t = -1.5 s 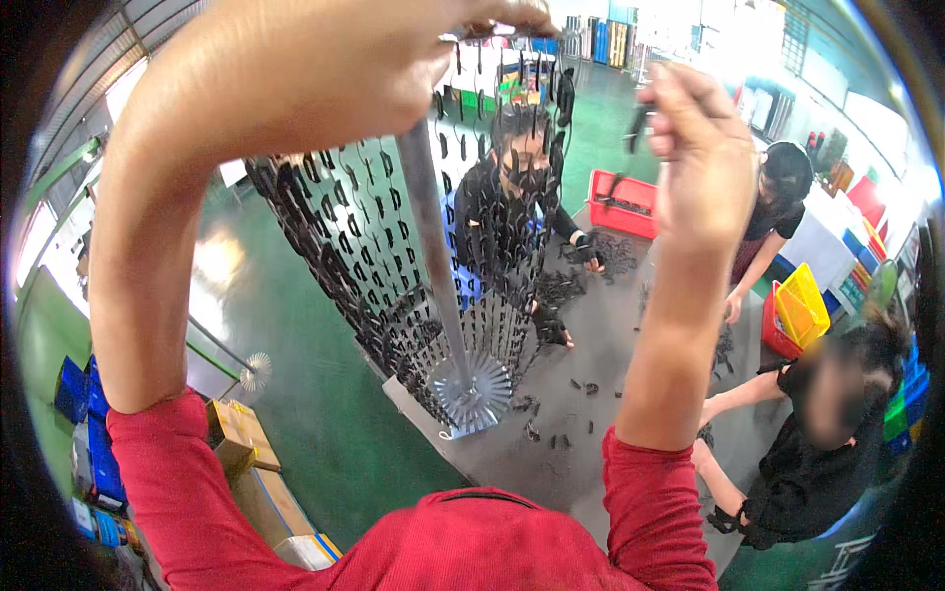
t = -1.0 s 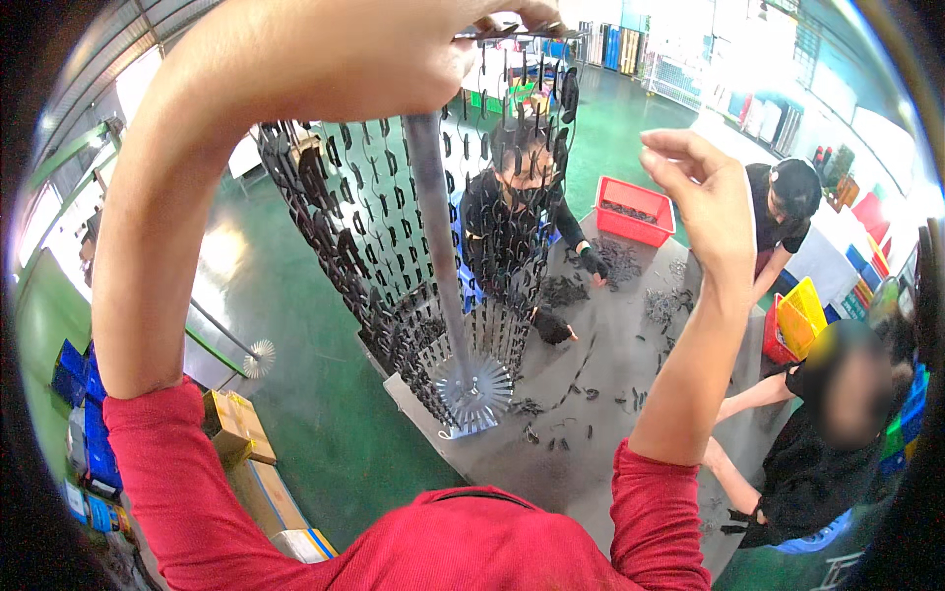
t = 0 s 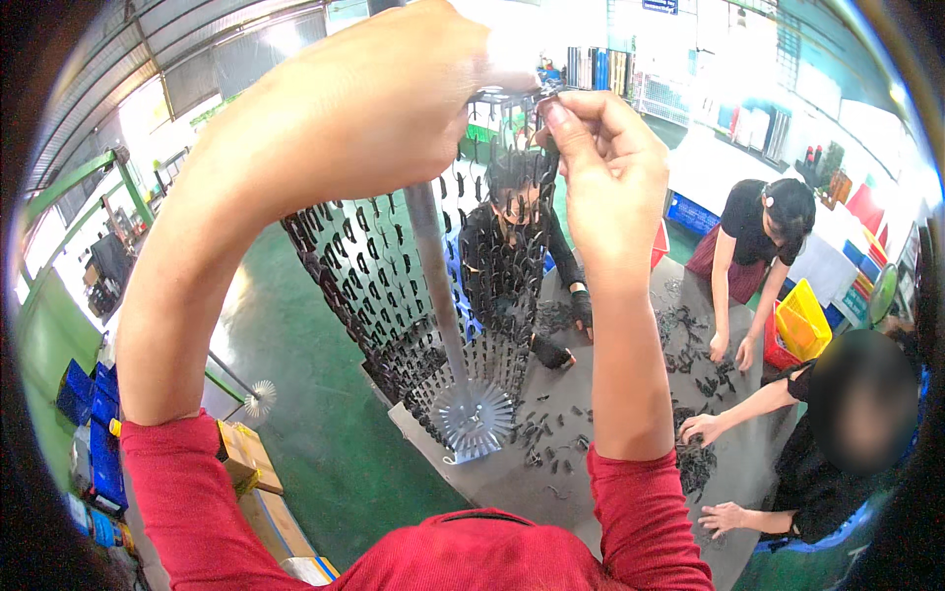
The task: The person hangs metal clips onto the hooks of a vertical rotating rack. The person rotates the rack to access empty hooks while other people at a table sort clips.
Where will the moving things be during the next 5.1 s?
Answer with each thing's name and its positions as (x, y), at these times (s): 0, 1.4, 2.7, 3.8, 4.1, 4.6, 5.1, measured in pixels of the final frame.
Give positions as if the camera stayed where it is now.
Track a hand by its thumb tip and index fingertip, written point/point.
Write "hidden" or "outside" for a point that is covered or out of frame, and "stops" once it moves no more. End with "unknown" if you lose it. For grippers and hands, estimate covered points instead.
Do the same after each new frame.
metal rotating rack: (434, 273) (411, 276) (440, 254) (474, 253) (476, 252) (480, 261) (458, 256)
left hand: (433, 112)/(501, 81) (438, 89)/(497, 68) (478, 46)/(496, 33) (437, 96)/(451, 77) (417, 74)/(444, 48) (283, 52)/(346, 20) (344, 83)/(415, 26)
right hand: (546, 108)/(545, 106) outside outside outside outside outside outside

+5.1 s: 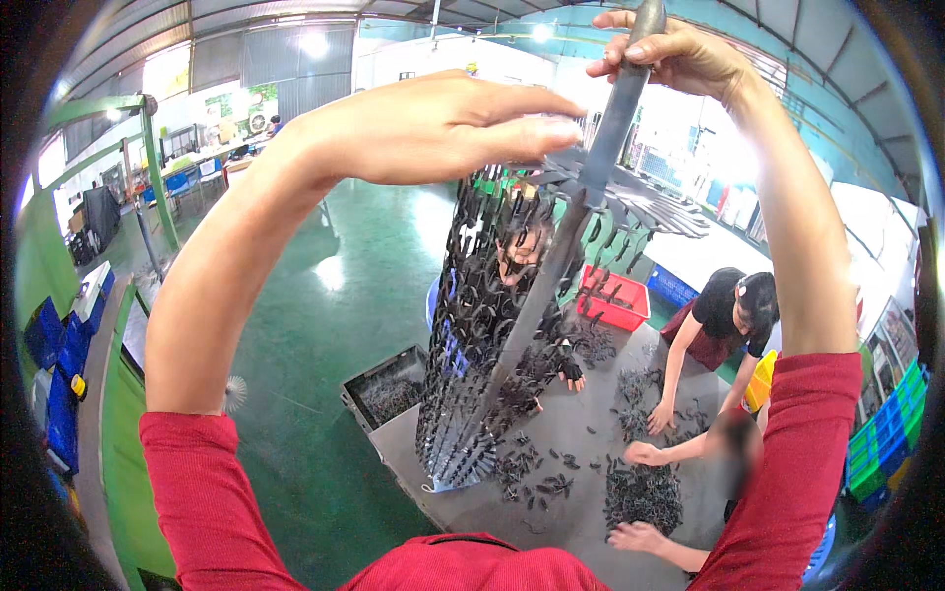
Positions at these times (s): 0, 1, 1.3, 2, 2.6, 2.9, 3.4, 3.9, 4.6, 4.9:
metal rotating rack: (543, 288) (527, 281) (532, 278) (502, 292) (497, 296) (536, 295) (555, 282) (550, 290) (527, 282) (520, 293)
string of black clips: hidden hidden hidden hidden hidden hidden (589, 323) (598, 320) (616, 347) (589, 406)
left hand: (559, 146)/(572, 110) (533, 79)/(542, 84) (581, 120)/(570, 111) (606, 197)/(589, 152) (547, 252)/(592, 167) (580, 250)/(622, 173) (584, 245)/(619, 184) (589, 242)/(629, 189) (558, 207)/(594, 161) (575, 222)/(602, 168)
right hand: (624, 52)/(594, 36) (590, 25)/(592, 31) (592, 28)/(590, 33) (489, 7)/(531, 25) (446, 0)/(495, 21) (677, 73)/(683, 51) (616, 218)/(615, 214) (639, 216)/(626, 222) (686, 260)/(668, 268) (636, 302)/(641, 291)

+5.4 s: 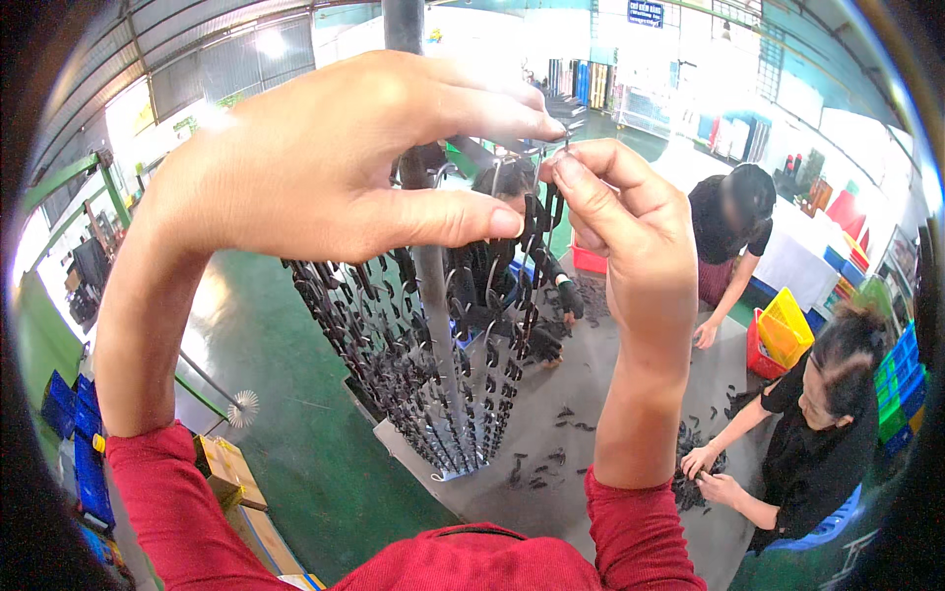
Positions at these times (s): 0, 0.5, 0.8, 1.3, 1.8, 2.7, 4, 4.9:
metal rotating rack: (434, 303) (462, 304) (455, 301) (453, 298) (434, 304) (437, 307) (448, 299) (458, 309)
string of black clips: (529, 325) (581, 331) (592, 372) hidden hidden hidden hidden hidden
string of black clips: hidden hidden hidden (546, 317) (567, 381) hidden hidden hidden
left hand: (475, 243)/(536, 129) (519, 221)/(578, 130) (526, 226)/(575, 121) (492, 237)/(564, 135) (488, 214)/(530, 123) (495, 219)/(527, 117) (488, 239)/(553, 101) (506, 249)/(571, 125)
right hand: (557, 164)/(546, 176) (672, 179)/(643, 180) (641, 229)/(644, 230) (580, 169)/(561, 180) (615, 227)/(623, 227) (634, 206)/(629, 221) (572, 193)/(564, 186) (602, 205)/(595, 199)

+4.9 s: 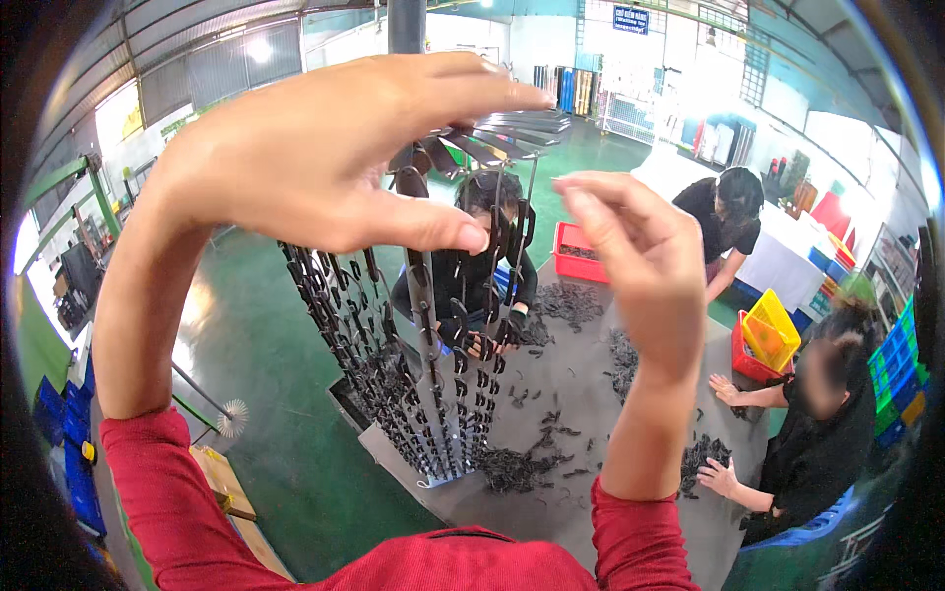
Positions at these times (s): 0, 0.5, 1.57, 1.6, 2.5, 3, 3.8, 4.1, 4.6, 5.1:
metal rotating rack: (422, 303) (414, 311) (431, 298) (428, 297) (427, 298) (426, 295) (440, 309) (414, 296) (407, 287) (389, 292)
string of black clips: hidden hidden hidden hidden hidden (508, 328) (545, 338) (550, 353) hidden hidden
string of black clips: hidden hidden hidden hidden hidden hidden hidden hidden (492, 324) (532, 344)
left hand: (468, 243)/(535, 120) (449, 231)/(508, 144) (450, 228)/(507, 127) (451, 229)/(508, 127) (448, 253)/(532, 116) (453, 249)/(512, 139) (504, 227)/(545, 137) (476, 213)/(520, 117) (424, 232)/(477, 127) (422, 197)/(466, 105)
right hand: (570, 199)/(563, 194) (548, 171)/(522, 198) (539, 163)/(530, 177) (542, 161)/(533, 176) (570, 199)/(562, 178) (541, 175)/(528, 167) (609, 173)/(599, 165) (597, 209)/(586, 204) (519, 150)/(499, 144) (592, 176)/(581, 168)

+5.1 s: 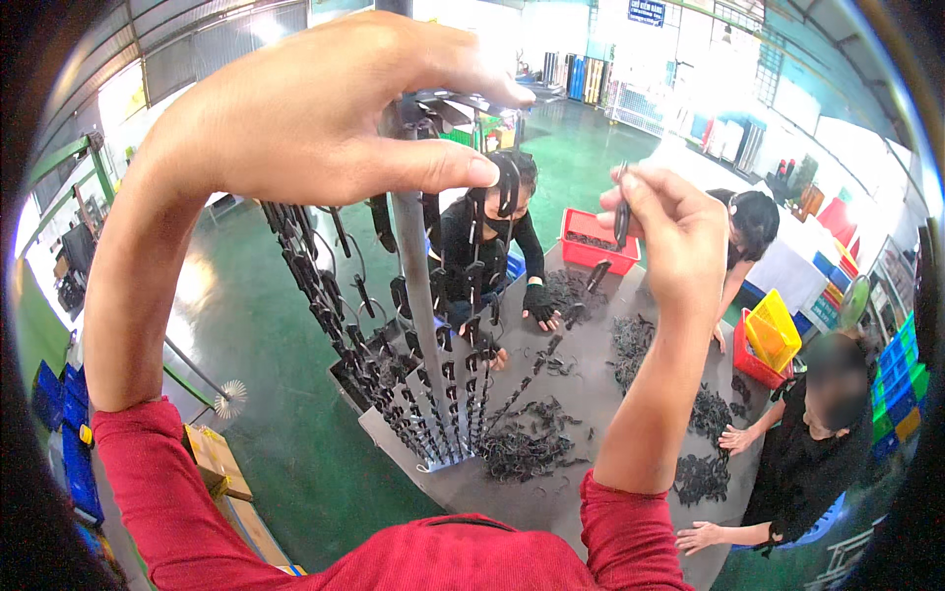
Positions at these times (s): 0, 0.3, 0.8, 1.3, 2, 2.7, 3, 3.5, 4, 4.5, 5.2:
metal rotating rack: (419, 288) (433, 291) (431, 295) (419, 287) (432, 275) (435, 280) (445, 278) (434, 290) (429, 275) (420, 276) (419, 280)
string of black clips: hidden (513, 317) (513, 329) (541, 329) hidden hidden hidden hidden hidden hidden hidden
string of black clips: hidden hidden hidden hidden (514, 318) (592, 358) hidden hidden hidden hidden hidden
string of black clips: hidden hidden hidden hidden hidden hidden (522, 316) (547, 329) hidden hidden hidden
string of black clips: hidden hidden hidden hidden hidden hidden hidden hidden hidden (509, 311) (565, 325)
left hand: (462, 189)/(508, 94) (453, 208)/(526, 103) (460, 199)/(517, 124) (474, 186)/(521, 105) (458, 200)/(520, 119) (486, 198)/(540, 94) (483, 205)/(528, 125) (523, 195)/(556, 112) (488, 162)/(548, 57) (460, 177)/(510, 108) (512, 172)/(540, 89)
right hand: (624, 176)/(612, 167) (565, 171)/(549, 147) (563, 149)/(544, 148) (600, 182)/(584, 181) (550, 149)/(534, 138) (612, 206)/(608, 185) (559, 152)/(537, 148) (626, 162)/(601, 151) (576, 161)/(556, 142) (541, 131)/(522, 138) (644, 178)/(622, 168)

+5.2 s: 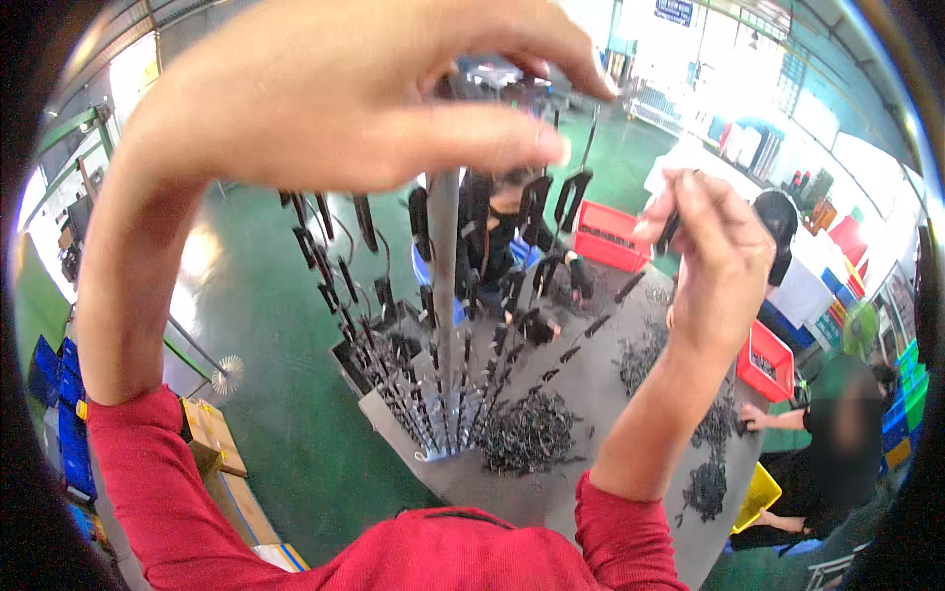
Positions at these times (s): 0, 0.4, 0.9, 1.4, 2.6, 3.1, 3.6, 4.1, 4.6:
metal rotating rack: (443, 273) (444, 266) (441, 262) (424, 273) (449, 268) (446, 258) (430, 244) (422, 241) (412, 257)
string of black clips: hidden hidden (549, 288) (598, 336) hidden hidden hidden hidden hidden
string of black clips: hidden hidden hidden hidden hidden hidden hidden (507, 296) (585, 313)
left hand: (564, 158)/(593, 69) (490, 200)/(593, 68) (490, 207)/(569, 107) (476, 181)/(546, 76) (516, 161)/(585, 57) (461, 167)/(534, 88) (501, 154)/(556, 44) (439, 175)/(512, 76) (454, 128)/(511, 59)
right hand: (687, 179)/(663, 166) (606, 199)/(608, 156) (594, 136)/(571, 128) (664, 198)/(654, 192) (616, 159)/(608, 135) (596, 127)/(567, 125) (615, 164)/(606, 139) (536, 104)/(521, 105) (642, 158)/(635, 149)

